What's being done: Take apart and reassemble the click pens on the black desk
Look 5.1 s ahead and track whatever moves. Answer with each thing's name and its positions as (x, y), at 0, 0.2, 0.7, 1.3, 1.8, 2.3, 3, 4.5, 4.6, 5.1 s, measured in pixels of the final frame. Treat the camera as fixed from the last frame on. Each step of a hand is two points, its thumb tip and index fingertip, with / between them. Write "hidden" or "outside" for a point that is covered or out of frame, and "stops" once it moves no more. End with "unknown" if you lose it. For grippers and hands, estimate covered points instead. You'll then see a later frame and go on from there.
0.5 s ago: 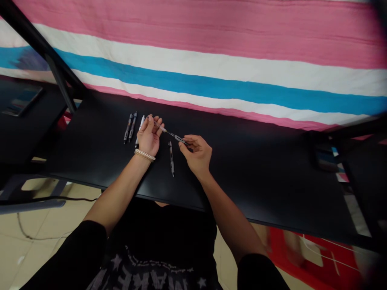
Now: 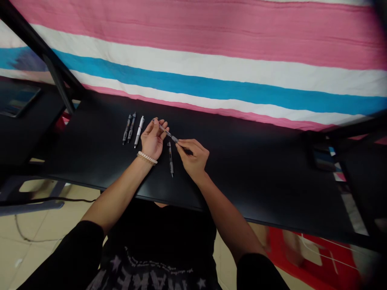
gray click pen: (171, 135) (171, 135) (169, 134) (168, 135) (152, 139) (148, 135) (143, 127) stops
gray click pen: (171, 160) (171, 160) (171, 160) (171, 160) (171, 160) (170, 157) (172, 141) (175, 137) stops
left hand: (157, 120)/(157, 119) (159, 120)/(159, 120) (157, 118)/(157, 120) (159, 119)/(157, 122) (142, 113)/(149, 116) (160, 136)/(165, 123) (167, 121)/(170, 121) (155, 118)/(156, 121) (160, 119)/(162, 122) (161, 120)/(161, 123)
right hand: (178, 144)/(176, 145) (177, 143)/(176, 139) (175, 143)/(176, 139) (176, 141)/(173, 150) (177, 141)/(176, 148) (167, 168)/(169, 169) (174, 144)/(173, 144) (178, 142)/(177, 142) (179, 141)/(177, 142) (177, 142)/(177, 137)

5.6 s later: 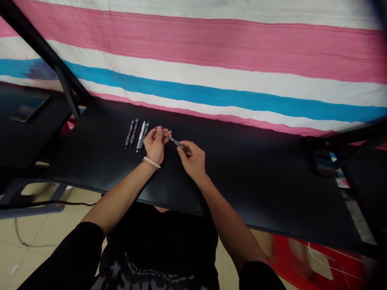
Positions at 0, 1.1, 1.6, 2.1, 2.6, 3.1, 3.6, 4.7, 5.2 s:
gray click pen: (176, 142) (170, 147) (167, 148) (162, 149) (161, 149) (161, 149) (165, 147) (161, 148) (161, 148)
left hand: (161, 125)/(162, 128) (161, 126)/(162, 128) (154, 127)/(158, 132) (147, 127)/(152, 138) (145, 127)/(150, 137) (146, 126)/(149, 137) (152, 125)/(156, 132) (145, 127)/(151, 134) (146, 127)/(152, 134)
right hand: (178, 147)/(177, 145) (173, 150)/(175, 160) (169, 154)/(173, 163) (167, 157)/(170, 163) (166, 156)/(170, 164) (166, 156)/(167, 161) (168, 154)/(173, 163) (167, 161)/(167, 153) (167, 161)/(166, 154)

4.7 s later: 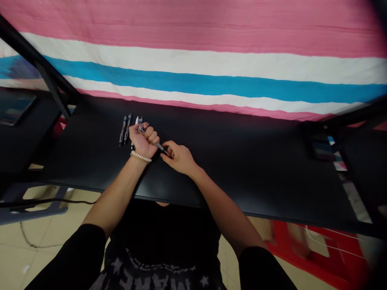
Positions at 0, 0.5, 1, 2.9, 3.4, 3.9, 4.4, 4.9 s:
gray click pen: (141, 120) (141, 120) (141, 120) (141, 120) (141, 120) (140, 132) hidden hidden
gray click pen: (155, 143) (156, 143) (156, 143) (140, 133) (140, 133) (143, 137) (157, 146) (186, 155)
white click pen: (137, 122) (137, 122) (137, 122) (137, 122) (137, 122) (135, 135) (151, 155) (179, 165)
left hand: (137, 122)/(143, 129) (138, 122)/(144, 129) (138, 121)/(145, 128) (147, 129)/(133, 117) (141, 129)/(128, 119) (145, 127)/(144, 114) (161, 138)/(161, 125) (189, 142)/(189, 133)

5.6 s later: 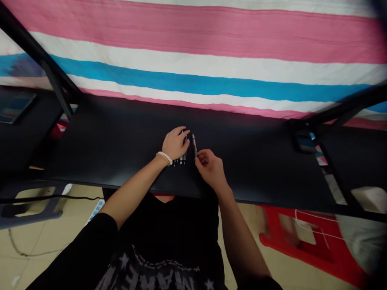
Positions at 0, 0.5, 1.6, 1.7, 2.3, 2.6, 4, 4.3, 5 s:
gray click pen: (195, 150) (181, 124) (179, 123) (180, 123) (179, 123) (178, 124) (173, 133) (174, 132) (210, 119)
left hand: (188, 140)/(190, 132) (175, 116)/(175, 115) (170, 114)/(166, 114) (169, 114)/(166, 113) (167, 113)/(165, 112) (164, 112)/(162, 112) (153, 115)/(160, 121) (153, 115)/(162, 118) (169, 115)/(169, 117)
right hand: (196, 158)/(197, 156) (186, 131)/(184, 131) (186, 129)/(183, 127) (185, 129)/(184, 126) (186, 129)/(183, 126) (187, 131)/(184, 128) (176, 140)/(176, 139) (178, 139)/(177, 139) (185, 141)/(187, 141)

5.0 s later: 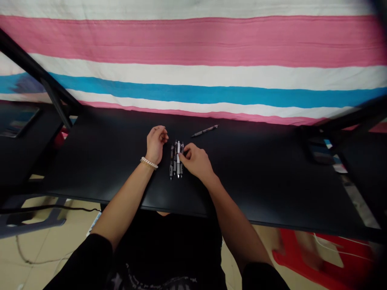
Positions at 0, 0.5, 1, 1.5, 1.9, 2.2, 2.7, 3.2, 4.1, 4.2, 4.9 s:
gray click pen: (181, 161) (185, 158) (171, 139) (171, 138) (171, 137) (170, 137) (173, 138) (172, 138) (165, 144) (164, 147) (193, 131)
left hand: (163, 127)/(164, 129) (170, 132)/(168, 133) (166, 125)/(165, 124) (161, 124)/(161, 122) (161, 125)/(160, 123) (156, 124)/(156, 123) (162, 126)/(163, 125) (160, 126)/(160, 125) (149, 122)/(158, 127) (149, 125)/(155, 129) (147, 120)/(161, 119)
right hand: (181, 153)/(183, 153) (184, 158)/(182, 157) (179, 145)/(175, 149) (177, 146)/(176, 145) (179, 144)/(177, 142) (180, 144)/(178, 142) (182, 142)/(179, 143) (179, 143)/(180, 142) (171, 152)/(172, 154) (169, 154)/(170, 155) (190, 138)/(191, 137)

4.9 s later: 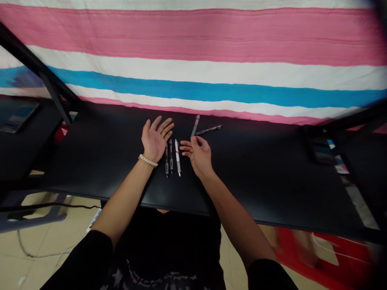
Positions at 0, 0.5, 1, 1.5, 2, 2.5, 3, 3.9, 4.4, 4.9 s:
gray click pen: (195, 129) (201, 115) stops
white click pen: (178, 157) (178, 148) (173, 138) (171, 135) (171, 136) (172, 136) (173, 136) (171, 137) (171, 137) (165, 146)
left hand: (149, 117)/(163, 116) (159, 122)/(164, 122) (169, 123)/(167, 120) (163, 122)/(162, 121) (162, 122)/(161, 123) (162, 122)/(161, 124) (163, 123)/(162, 125) (163, 123)/(161, 125) (161, 121)/(162, 125) (153, 121)/(159, 129)
right hand: (191, 136)/(192, 135) (177, 156)/(174, 156) (176, 146)/(172, 153) (176, 146)/(178, 142) (180, 145)/(177, 144) (179, 145)/(177, 140) (183, 143)/(179, 143) (181, 144)/(180, 147) (179, 148)/(177, 149) (171, 159)/(169, 153)

